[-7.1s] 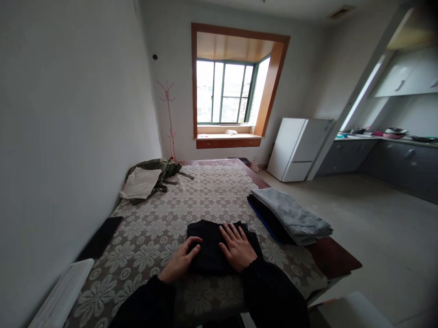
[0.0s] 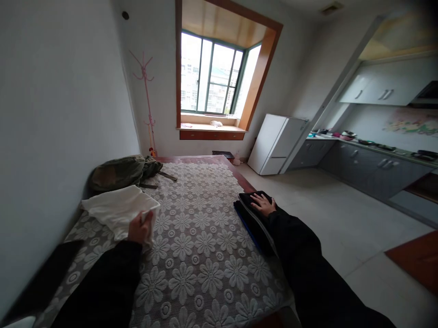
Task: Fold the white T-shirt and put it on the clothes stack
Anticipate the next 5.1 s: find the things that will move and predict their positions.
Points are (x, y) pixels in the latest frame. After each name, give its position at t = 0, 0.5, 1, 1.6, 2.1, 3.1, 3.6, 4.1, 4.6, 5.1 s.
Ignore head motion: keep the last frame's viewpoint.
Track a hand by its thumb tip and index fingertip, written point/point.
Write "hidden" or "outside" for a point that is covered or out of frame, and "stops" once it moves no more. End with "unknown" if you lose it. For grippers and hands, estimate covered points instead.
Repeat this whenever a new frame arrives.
folded black garment: (260, 206) (258, 202) (261, 204) (260, 202) (265, 208) (276, 221) stops
white T-shirt with dark print: (123, 209) (112, 214) (114, 212) (116, 212) (115, 210) (138, 327) outside outside outside outside
left hand: (150, 211)/(147, 217) (156, 219)/(153, 225) (156, 220)/(155, 223) (157, 219)/(154, 225) (156, 220)/(152, 225) (160, 293)/(155, 291) outside outside outside outside/(222, 308)
right hand: (252, 203)/(250, 196) (245, 206)/(250, 204) (251, 207)/(251, 202) (245, 211)/(248, 205) (243, 216)/(246, 205) outside/(182, 283) outside (252, 282)/(248, 269) (245, 282)/(242, 265) (235, 323)/(228, 292)

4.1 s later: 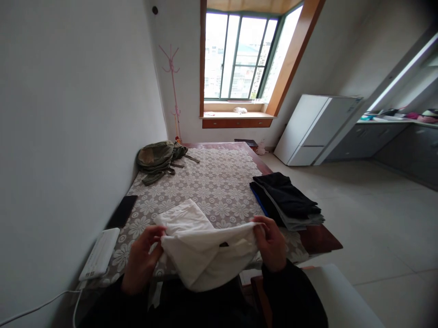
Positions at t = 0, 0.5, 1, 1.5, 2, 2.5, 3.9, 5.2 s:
white T-shirt with dark print: (203, 244) (203, 243) (202, 244) (194, 241) (199, 242) (202, 241) (208, 239) (220, 220)
left hand: (164, 241)/(165, 236) (168, 270)/(168, 272) (228, 246)/(230, 237) (196, 214)/(196, 217) (183, 251)/(172, 234) (164, 235)/(163, 236) (178, 229)/(178, 228) (140, 168)/(140, 164)
right hand: (254, 227)/(252, 221) (251, 234)/(250, 224) (237, 242)/(234, 228) (211, 264)/(211, 248) (231, 246)/(233, 245) (245, 242)/(245, 238) (254, 224)/(253, 227) (347, 146)/(339, 143)

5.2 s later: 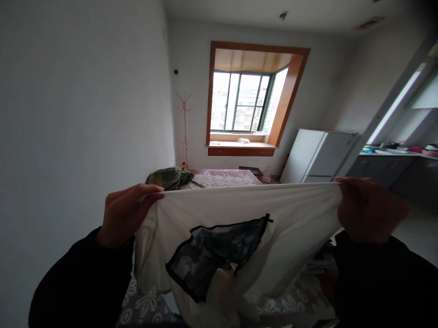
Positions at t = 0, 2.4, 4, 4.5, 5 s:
white T-shirt with dark print: (229, 246) (225, 255) (214, 239) (213, 261) (211, 261)
left hand: (163, 193)/(163, 190) (145, 282)/(155, 280) (173, 178)/(171, 174) (180, 233)/(172, 225) (152, 231)/(154, 235)
right hand: (337, 183)/(330, 179) (250, 225)/(248, 223) unknown

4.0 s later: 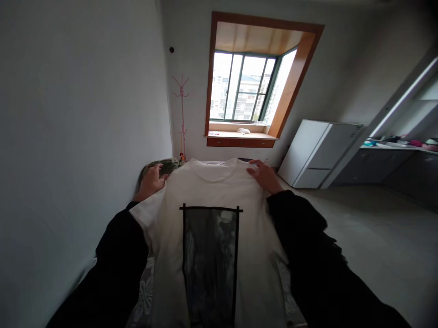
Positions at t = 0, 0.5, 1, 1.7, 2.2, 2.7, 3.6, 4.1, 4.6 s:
white T-shirt with dark print: (212, 246) (211, 263) (209, 263) (210, 255) (208, 253) (209, 250) (208, 247) (209, 245) (208, 253)
left hand: (167, 176)/(165, 171) (176, 234)/(167, 225) (145, 232)/(147, 236) (167, 210)/(168, 209) (163, 206)/(161, 204) (178, 201)/(178, 200) (187, 196)/(188, 196) (187, 199)/(192, 193) (188, 223)/(188, 219)

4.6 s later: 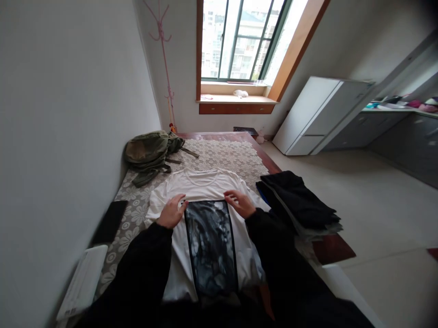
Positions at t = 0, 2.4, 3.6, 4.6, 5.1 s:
white T-shirt with dark print: (209, 232) (209, 244) (209, 238) stops
left hand: (186, 204)/(186, 199) (169, 319)/outside (144, 214)/(133, 205) (144, 219)/(136, 203) (145, 221)/(133, 203)
right hand: (227, 200)/(225, 198) (270, 283)/(267, 284) (261, 216)/(263, 206) (258, 219)/(263, 200) (265, 218)/(269, 195)

